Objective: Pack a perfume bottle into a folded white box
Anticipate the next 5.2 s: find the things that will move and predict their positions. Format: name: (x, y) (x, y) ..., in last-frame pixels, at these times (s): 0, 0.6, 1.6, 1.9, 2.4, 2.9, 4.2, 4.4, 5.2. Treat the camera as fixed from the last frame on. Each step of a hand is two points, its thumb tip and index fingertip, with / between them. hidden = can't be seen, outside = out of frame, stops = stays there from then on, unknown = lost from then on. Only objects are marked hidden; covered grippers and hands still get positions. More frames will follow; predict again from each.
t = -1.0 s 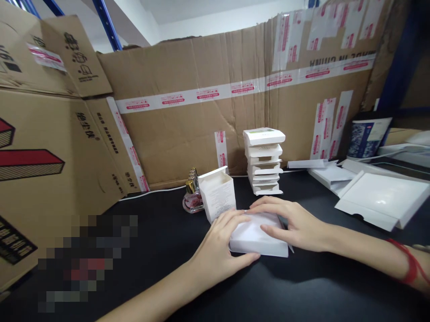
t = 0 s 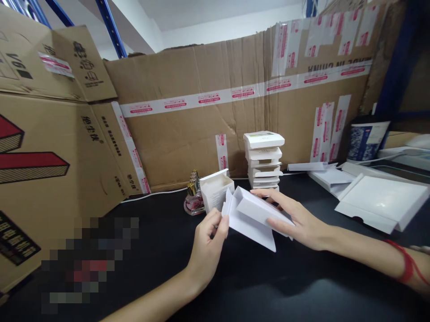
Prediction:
white cardboard insert: (254, 217) (256, 228) (272, 211) (274, 205) (284, 204) (281, 209) (278, 207) (283, 206) (282, 203)
white printed perfume box: (216, 191) (216, 191) (216, 191) (222, 198) (243, 209) (239, 219) (231, 225) (232, 225) (235, 221)
left hand: (227, 214)/(221, 236) (245, 234)/(245, 219) (214, 203)/(195, 186) (219, 210)/(211, 190) (230, 228)/(244, 211) (238, 242)/(248, 226) (237, 245)/(244, 245) (238, 246)/(248, 245) (238, 244)/(247, 237)
right hand: (267, 220)/(254, 193) (268, 241)/(247, 203) (264, 210)/(255, 197) (275, 194)/(255, 198) (298, 186)/(256, 196) (292, 198)/(255, 199) (278, 207)/(256, 202) (270, 232)/(256, 219) (277, 211)/(261, 206)

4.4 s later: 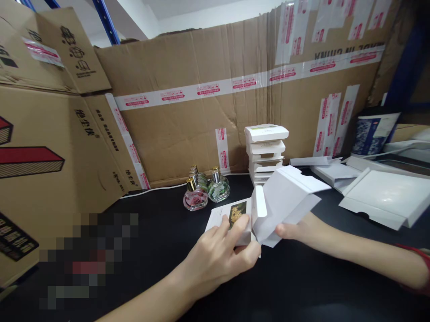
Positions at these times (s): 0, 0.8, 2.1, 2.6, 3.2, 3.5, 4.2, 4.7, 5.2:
white cardboard insert: (288, 202) (286, 199) (276, 199) (236, 173) (262, 184) (257, 200) (246, 192) (248, 199) (241, 190)
white printed perfume box: (233, 222) (235, 219) (233, 215) (247, 215) (265, 231) (263, 226) (253, 220) (251, 212) (245, 208)
left hand: (239, 243)/(250, 242) (240, 241)/(248, 234) (236, 233)/(245, 226) (231, 212)/(216, 187) (242, 227)/(234, 191) (238, 232)/(224, 193) (233, 222)/(235, 202) (229, 224)/(237, 212) (226, 213)/(232, 199)
right hand: (274, 229)/(258, 215) (281, 208)/(264, 201) (264, 223)/(263, 216) (271, 212)/(281, 165) (282, 211)/(295, 159) (275, 225)/(266, 199) (271, 218)/(262, 197) (273, 218)/(264, 206) (272, 209)/(256, 195)

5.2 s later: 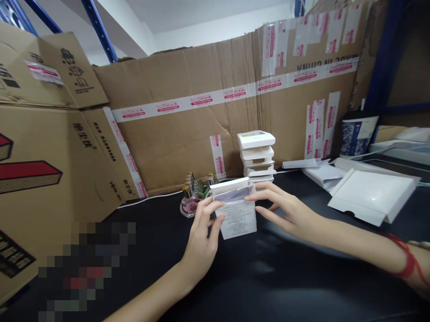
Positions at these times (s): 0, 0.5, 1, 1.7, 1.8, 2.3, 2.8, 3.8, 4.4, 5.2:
white printed perfume box: (235, 212) (237, 214) (239, 213) (275, 201) (281, 201) (260, 216) (258, 223) (260, 211) (260, 212) (258, 205)
pink perfume bottle: (189, 204) (189, 204) (189, 204) (189, 204) (189, 204) (189, 204) (189, 204) (185, 205) (193, 203) (189, 195)
left hand: (219, 218)/(224, 205) (219, 218)/(222, 207) (225, 225)/(225, 205) (228, 234)/(212, 197) (229, 234)/(215, 197) (234, 240)/(243, 240) (213, 213)/(214, 199) (189, 200)/(184, 195) (198, 199)/(190, 194) (214, 202)/(217, 189)
right hand: (262, 212)/(246, 199) (258, 220)/(247, 192) (260, 219)/(249, 196) (262, 197)/(251, 201) (272, 199)/(254, 202) (258, 189)/(249, 205) (252, 215)/(247, 202) (254, 204)/(251, 198) (254, 204)/(252, 198) (256, 199)/(256, 192)

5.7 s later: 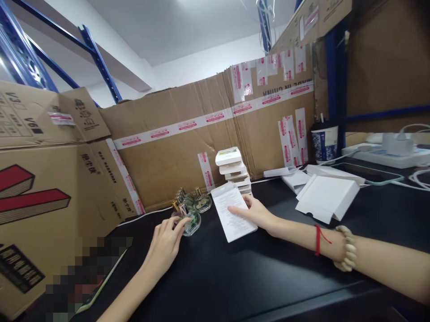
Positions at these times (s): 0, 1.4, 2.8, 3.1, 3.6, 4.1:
green perfume bottle: (191, 222) (177, 225) stops
pale yellow perfume bottle: (202, 202) hidden (215, 198) (218, 197) (219, 192) (222, 191)
left hand: (183, 229)/(189, 219) (209, 201)/(204, 187) (220, 201)/(221, 193) (220, 202)/(222, 193) (219, 201)/(224, 189) (225, 200)/(229, 194)
right hand: (229, 208)/(234, 200) (233, 211)/(234, 193) (228, 213)/(228, 196) (229, 214)/(229, 195) stops

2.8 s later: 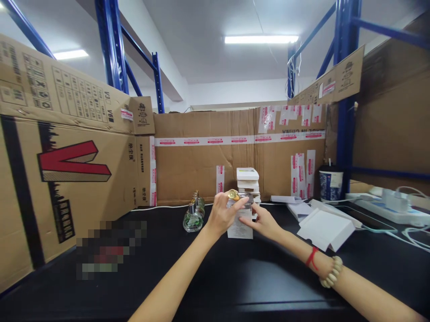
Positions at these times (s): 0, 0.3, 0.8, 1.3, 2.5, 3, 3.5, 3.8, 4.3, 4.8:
left hand: (240, 206)/(246, 199) (239, 207)/(245, 199) (238, 206)/(244, 197) (243, 207)/(246, 203) (242, 212)/(242, 205) (234, 204)/(231, 195) (235, 206)/(236, 207) (238, 209)/(238, 209) (240, 211)/(241, 209) (247, 215)/(239, 209)
right hand: (241, 219)/(241, 206) (242, 220)/(242, 205) (241, 219)/(242, 206) (241, 220)/(244, 203) (244, 218)/(248, 196) (249, 210)/(247, 199) (248, 212)/(242, 206) (248, 212)/(251, 194) (248, 209)/(243, 203) (249, 209)/(243, 206)

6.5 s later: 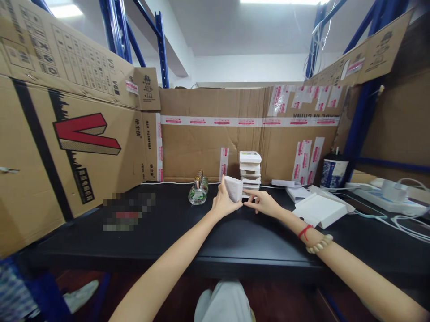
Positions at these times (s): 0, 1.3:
white printed perfume box: (233, 190) (226, 178)
left hand: (240, 202)/(223, 176) (226, 186)/(215, 179)
right hand: (245, 204)/(241, 191) (243, 211)/(238, 200)

